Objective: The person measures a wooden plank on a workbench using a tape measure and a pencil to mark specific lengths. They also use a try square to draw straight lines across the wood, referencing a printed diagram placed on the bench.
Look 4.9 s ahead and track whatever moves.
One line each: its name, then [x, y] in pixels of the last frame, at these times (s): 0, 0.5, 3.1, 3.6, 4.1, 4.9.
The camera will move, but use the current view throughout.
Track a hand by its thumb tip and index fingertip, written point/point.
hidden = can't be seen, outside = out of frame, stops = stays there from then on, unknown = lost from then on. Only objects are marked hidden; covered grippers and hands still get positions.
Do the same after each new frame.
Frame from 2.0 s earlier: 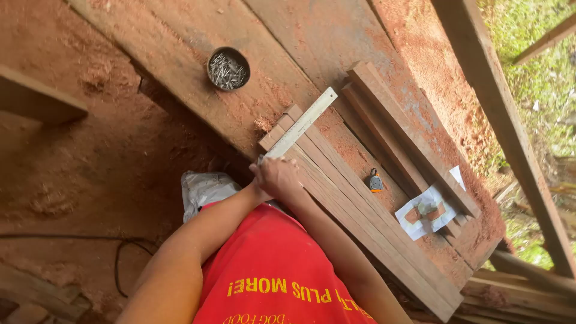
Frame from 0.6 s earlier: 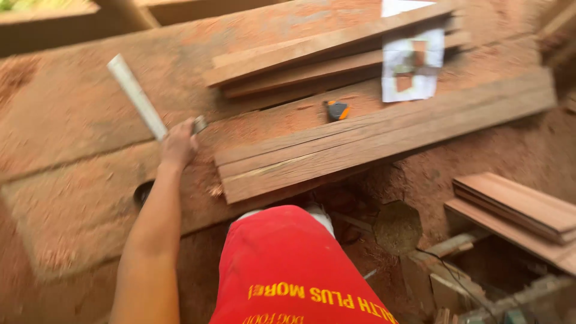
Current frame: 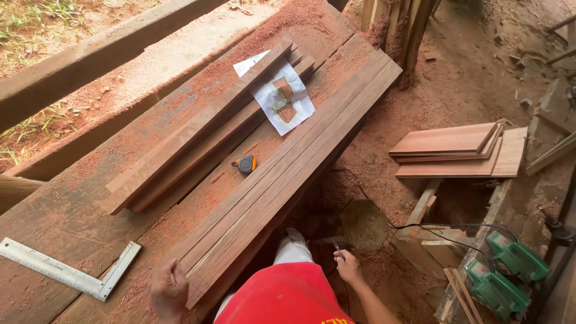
black and orange tape measure: [247, 165] [247, 165] [247, 165] [247, 165] [248, 163] [370, 196]
gray marking pen: [338, 249] [343, 194] hidden hidden hidden [385, 191]
left hand: [177, 262]/[174, 260] [247, 225]/[244, 222] unknown
right hand: [338, 254]/[335, 249] [346, 199]/[342, 197] unknown

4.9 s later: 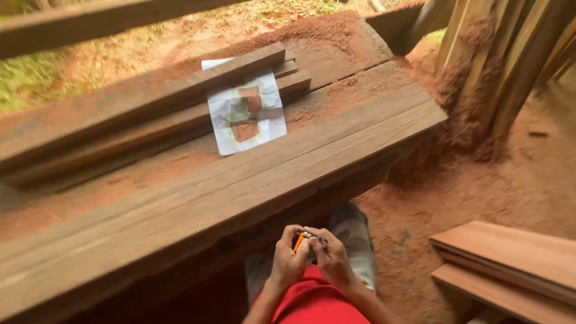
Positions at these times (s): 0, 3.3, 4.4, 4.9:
black and orange tape measure: [302, 242] hidden [232, 258] [284, 230]
gray marking pen: [320, 240] [519, 214] [500, 202] [516, 182]
right hand: [315, 240]/[309, 233] [490, 197]/[488, 195] [502, 195]/[498, 196] [506, 174]/[501, 179]

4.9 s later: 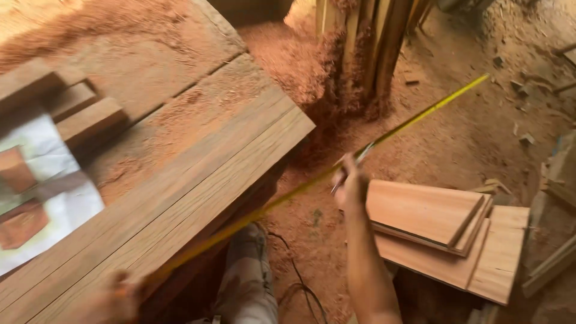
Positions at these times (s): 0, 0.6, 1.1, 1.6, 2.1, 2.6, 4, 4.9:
black and orange tape measure: [124, 293] [136, 255] [135, 246] [138, 249] [141, 258] [140, 258] [150, 254] [149, 251]
gray marking pen: [354, 166] [294, 126] [293, 124] [298, 126] [297, 129] [295, 128] [299, 123] [309, 119]
left hand: [135, 285]/[123, 275] [154, 244]/[146, 245] [155, 233]/[146, 236] [163, 235]/[155, 240] [170, 241]/[154, 247] [171, 239]/[156, 248] [176, 238]/[163, 247] [176, 232]/[164, 241]
right hand: [345, 158]/[342, 165] [281, 127]/[287, 130] [282, 121]/[286, 129] [287, 126]/[290, 131] [287, 133]/[292, 137] [287, 132]/[291, 138] [292, 129]/[296, 136] [296, 116]/[288, 114]

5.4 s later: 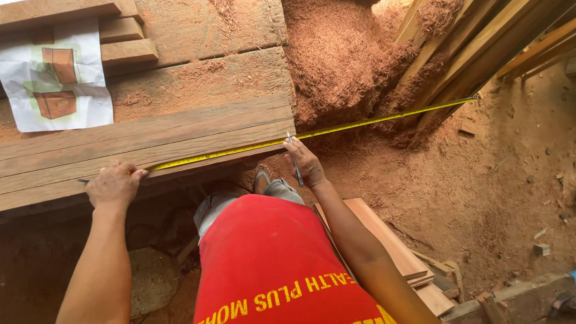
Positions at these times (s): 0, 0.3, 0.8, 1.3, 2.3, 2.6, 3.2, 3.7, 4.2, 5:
black and orange tape measure: [121, 176] [122, 174] [121, 179] [122, 179] [124, 180] [124, 179] [124, 179] [123, 180] [113, 237] [179, 170]
gray marking pen: [295, 159] [306, 152] [313, 154] [312, 155] [312, 157] [311, 157] [312, 157] [320, 173] [393, 135] [258, 170]
left hand: [146, 172]/[135, 172] [147, 174]/[136, 174] [147, 177]/[137, 177] [147, 177]/[137, 178] [148, 177]/[137, 179] [148, 177]/[137, 179] [148, 177]/[138, 179] [148, 178]/[138, 180] [142, 223]/[131, 224] [218, 160]/[204, 141]
right hand: [286, 153]/[285, 142] [299, 143]/[298, 130] [296, 147]/[295, 145] [296, 148]/[295, 146] [296, 148]/[298, 147] [296, 148]/[298, 148] [297, 148]/[299, 147] [307, 170]/[305, 167] [383, 119]/[377, 121] [246, 162]/[250, 146]

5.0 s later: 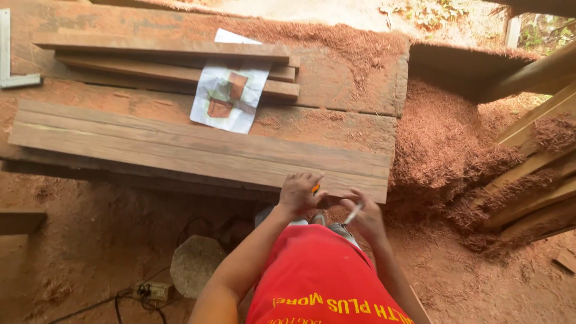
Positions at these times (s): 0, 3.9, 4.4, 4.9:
metal try square: [4, 56] [188, 71] [331, 201] [408, 237]
black and orange tape measure: [314, 187] [299, 130] stops
gray marking pen: [353, 213] [221, 168] [320, 259] [379, 283]
left hand: [324, 192]/[320, 172] [153, 144]/[150, 127] [285, 239]/[295, 224] unknown
right hand: [347, 202]/[352, 190] [215, 151]/[211, 144] [318, 242]/[315, 235] [378, 272]/[373, 258]

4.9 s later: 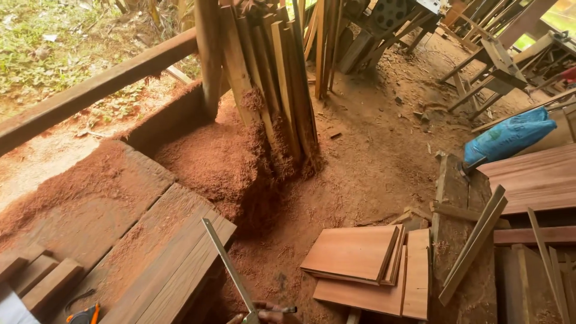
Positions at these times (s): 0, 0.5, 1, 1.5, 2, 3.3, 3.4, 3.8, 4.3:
metal try square: [234, 274] [257, 253] [223, 257] [184, 244] stops
gray marking pen: [281, 310] [283, 285] [250, 286] [237, 265] [233, 267] [234, 265] [233, 265] [257, 219] [203, 227]
right hand: [268, 308]/[259, 302] [274, 281]/[273, 272] [249, 281]/[245, 271] [231, 270]/[230, 265] [228, 265]/[227, 260] [227, 264]/[223, 259] [227, 263]/[223, 259] [250, 209]/[241, 218] [198, 228]/[195, 225]

